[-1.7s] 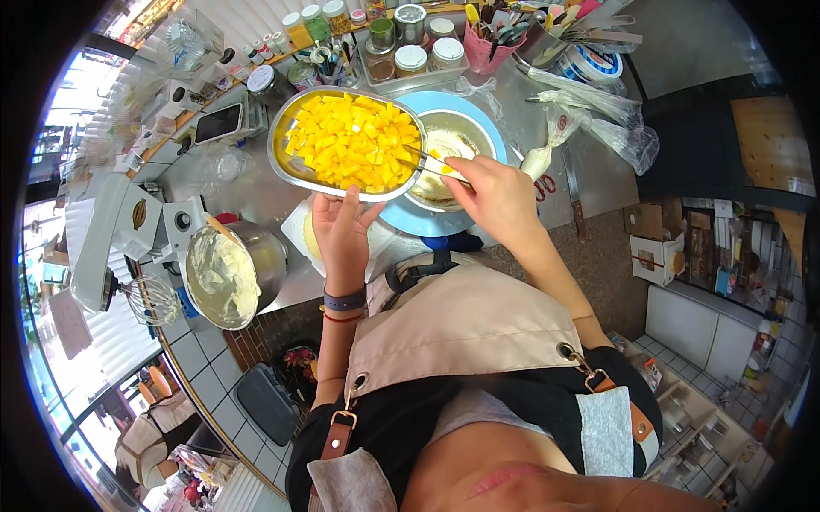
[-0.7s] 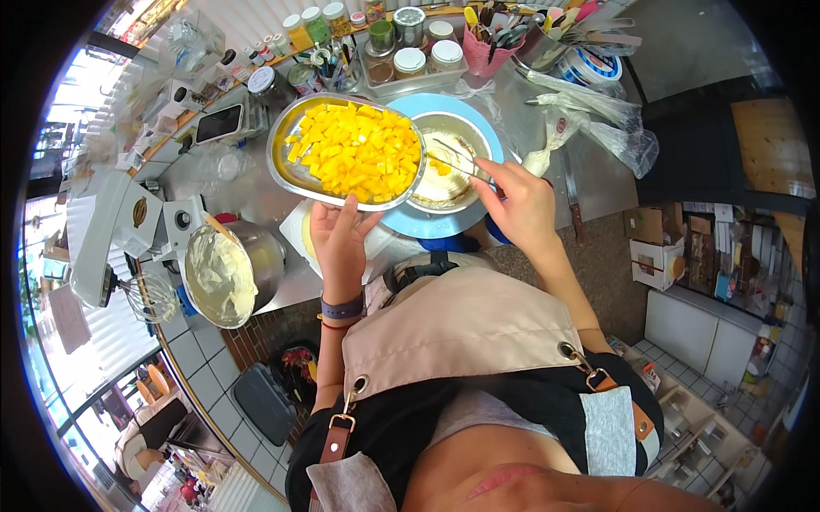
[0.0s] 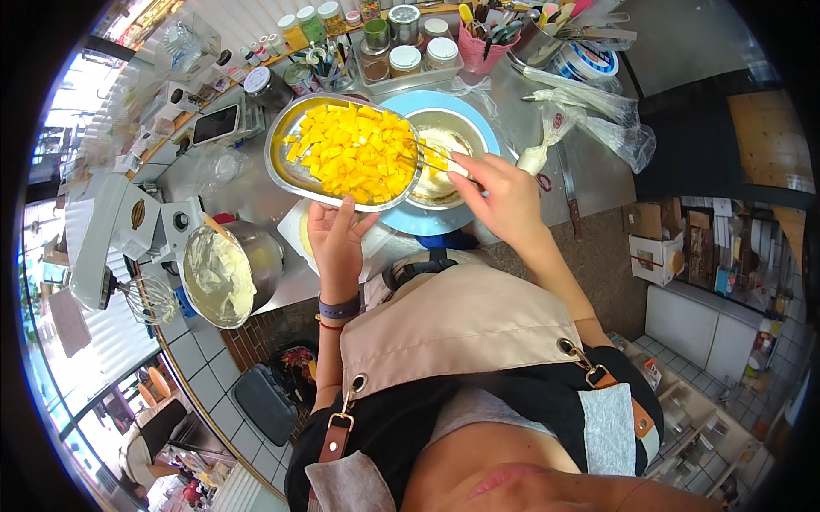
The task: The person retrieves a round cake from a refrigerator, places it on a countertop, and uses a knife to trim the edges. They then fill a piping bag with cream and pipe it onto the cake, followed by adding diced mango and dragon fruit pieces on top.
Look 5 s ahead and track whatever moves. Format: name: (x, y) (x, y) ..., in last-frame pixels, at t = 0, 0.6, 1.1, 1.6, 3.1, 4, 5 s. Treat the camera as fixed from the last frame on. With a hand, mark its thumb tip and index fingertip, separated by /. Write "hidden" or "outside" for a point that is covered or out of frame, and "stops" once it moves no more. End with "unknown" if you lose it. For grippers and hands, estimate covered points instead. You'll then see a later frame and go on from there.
right hand: (456, 177)/(458, 161) (460, 164)/(461, 150) (463, 183)/(463, 166) (465, 184)/(466, 172) (474, 178)/(475, 162) (455, 183)/(455, 168) (475, 184)/(477, 171)

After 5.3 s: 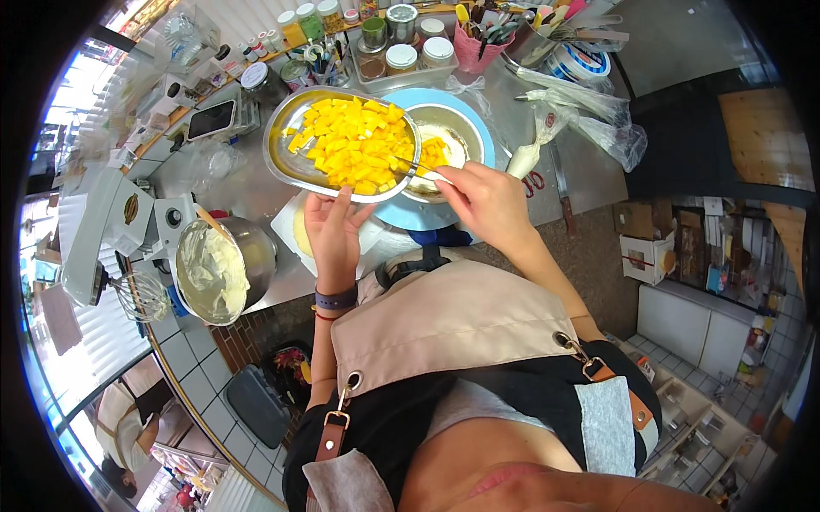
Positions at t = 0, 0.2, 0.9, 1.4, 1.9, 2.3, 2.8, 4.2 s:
oval steel tray of diced mango: (342, 143) (337, 144) (339, 145) (333, 148) (324, 151) (330, 148) (342, 147) (318, 157)
small metal tongs: (423, 170) (450, 159) (458, 153) (430, 165) (450, 145) (432, 156) (431, 151) (447, 155)
left hand: (343, 190)/(337, 175) (340, 190)/(334, 175) (341, 193)/(336, 177) (334, 197)/(329, 178) (329, 198)/(322, 180) (335, 195)/(330, 180) (341, 196)/(336, 180) (311, 207)/(309, 189)
right hand: (446, 187)/(447, 176) (470, 178)/(470, 166) (472, 170)/(473, 157) (448, 180)/(449, 168) (461, 163)/(462, 150) (456, 175)/(456, 164) (455, 166)/(456, 156) (462, 167)/(470, 169)

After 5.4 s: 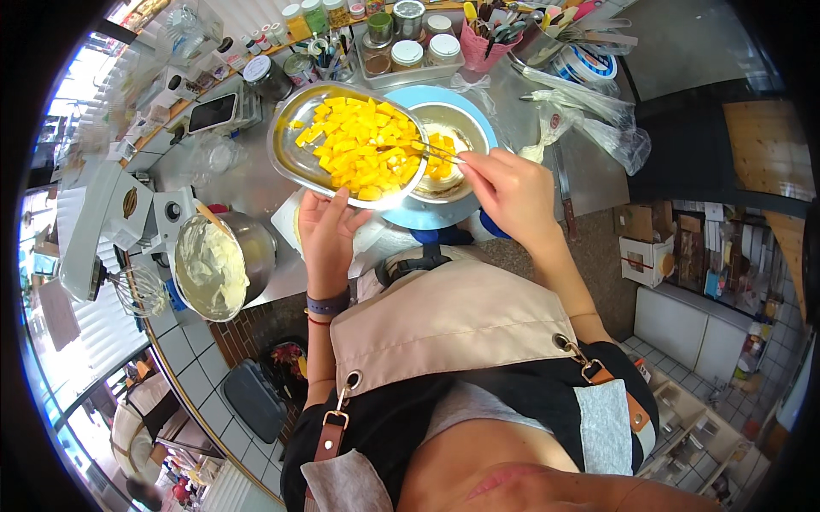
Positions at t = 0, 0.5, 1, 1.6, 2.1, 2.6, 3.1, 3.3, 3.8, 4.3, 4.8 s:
oval steel tray of diced mango: (348, 145) (326, 149) (336, 147) (305, 157) (306, 156) (319, 150) (323, 149) (303, 150) (274, 171) (264, 172) (250, 180)
small metal tongs: (436, 152) (450, 158) (457, 154) (439, 167) (435, 164) (445, 144) (451, 161) (436, 171) (450, 122) (363, 123) (264, 174)
left hand: (340, 191)/(339, 175) (321, 198)/(321, 178) (332, 192)/(330, 179) (303, 203)/(300, 191) (304, 205)/(301, 188) (317, 199)/(314, 181) (319, 193)/(317, 181) (298, 198)/(297, 190) (277, 207)/(275, 203) (272, 187)/(268, 190) (285, 189)/(284, 190)
right hand: (468, 171)/(468, 161) (469, 175)/(470, 161) (479, 171)/(478, 162) (460, 172)/(465, 173) (455, 168)/(461, 171) (467, 162)/(467, 154) (475, 174)/(475, 168) (460, 178)/(463, 177) (480, 135)/(483, 134) (407, 127)/(415, 122) (286, 171)/(286, 159)

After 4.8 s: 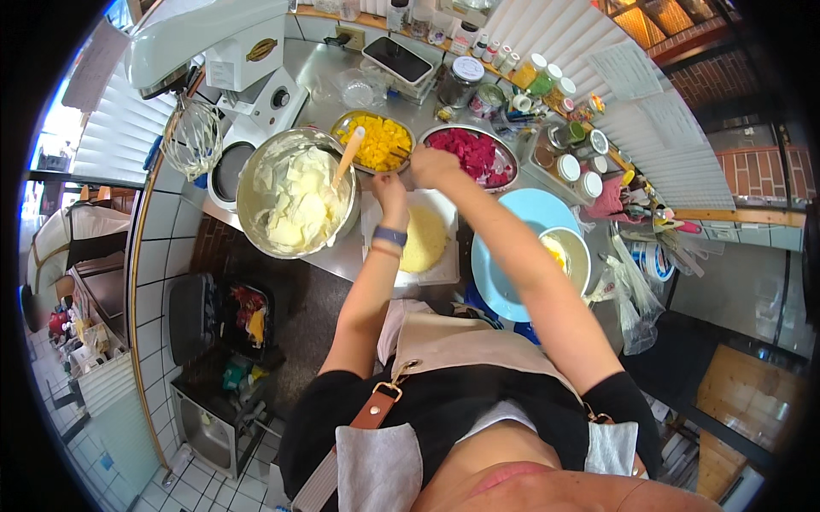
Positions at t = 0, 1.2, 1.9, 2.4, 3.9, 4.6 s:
clear piping bag of cream: (600, 292) (571, 304) (619, 324) (595, 284) (571, 306) (598, 314)
round sponge cake layer: (420, 238) (420, 238) (420, 238) (420, 238) (407, 237) (561, 276)
left hand: (391, 175)/(386, 174) (467, 263)/(464, 252) (461, 259)/(461, 248) (463, 260)/(466, 251) (399, 234)/(395, 227) (547, 262)/(548, 240)
right hand: (421, 170)/(425, 159) (573, 297)/(575, 306) (649, 319)/(615, 325) (623, 268)/(590, 284) (584, 305)/(585, 307) (572, 292)/(582, 276)

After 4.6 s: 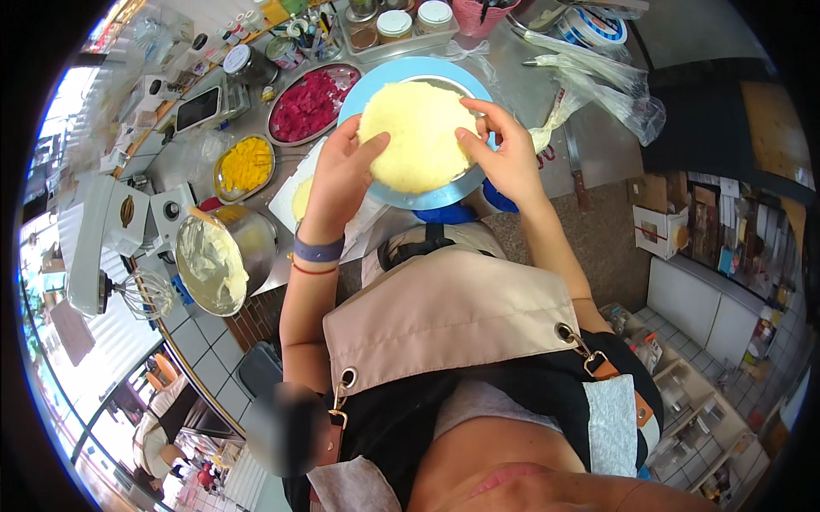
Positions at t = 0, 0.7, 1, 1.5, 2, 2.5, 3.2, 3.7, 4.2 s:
round sponge cake layer: (416, 136) (423, 127) (423, 131) (433, 133) stops
left hand: (385, 140)/(382, 114) (378, 138)/(370, 118) (385, 150)/(381, 133) stops
right hand: (459, 135)/(462, 108) (426, 160)/(430, 138) (431, 160)/(434, 141) (403, 147)/(407, 139) (445, 151)/(448, 152) (420, 159)/(429, 158) (408, 140)/(416, 136) (447, 157)/(446, 149) (539, 112)/(547, 119)

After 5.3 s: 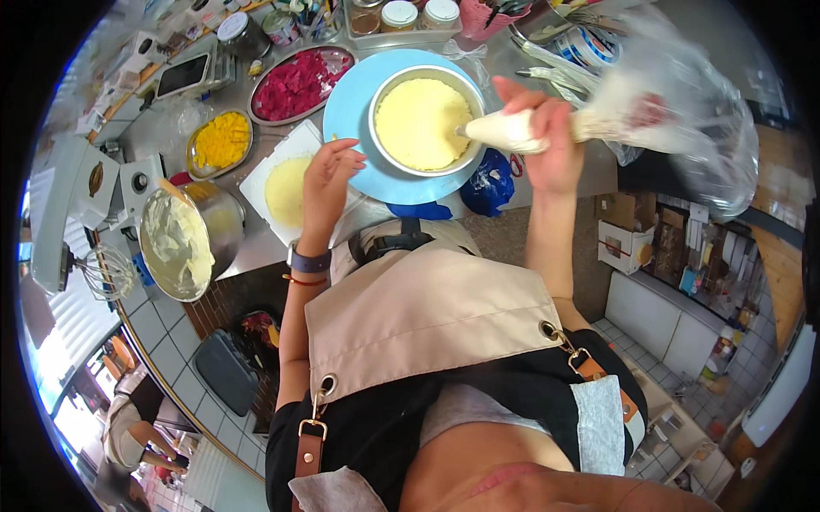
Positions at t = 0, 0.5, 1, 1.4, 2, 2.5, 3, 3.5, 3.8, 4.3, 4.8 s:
clear piping bag of cream: (538, 129) (447, 135) (412, 80) (455, 64) (467, 132) (515, 106) (436, 94) (458, 116) (459, 97) (540, 97) (530, 141)
left hand: (349, 154)/(353, 139) (380, 149)/(371, 122) (382, 150)/(376, 121) (383, 151)/(376, 122) (383, 150)/(374, 122) (383, 150)/(374, 121) (383, 151)/(374, 123) (384, 151)/(377, 122) (382, 151)/(375, 124) (374, 150)/(371, 126) (271, 146)/(274, 145)
right hand: (579, 107)/(549, 131) (485, 95)/(462, 147) (456, 39)/(441, 83) (484, 34)/(473, 61) (491, 89)/(482, 131) (569, 74)/(521, 99) (452, 44)/(435, 95) (456, 68)/(459, 115) (485, 73)/(486, 118) (576, 48)/(554, 86) (525, 139)/(525, 142)

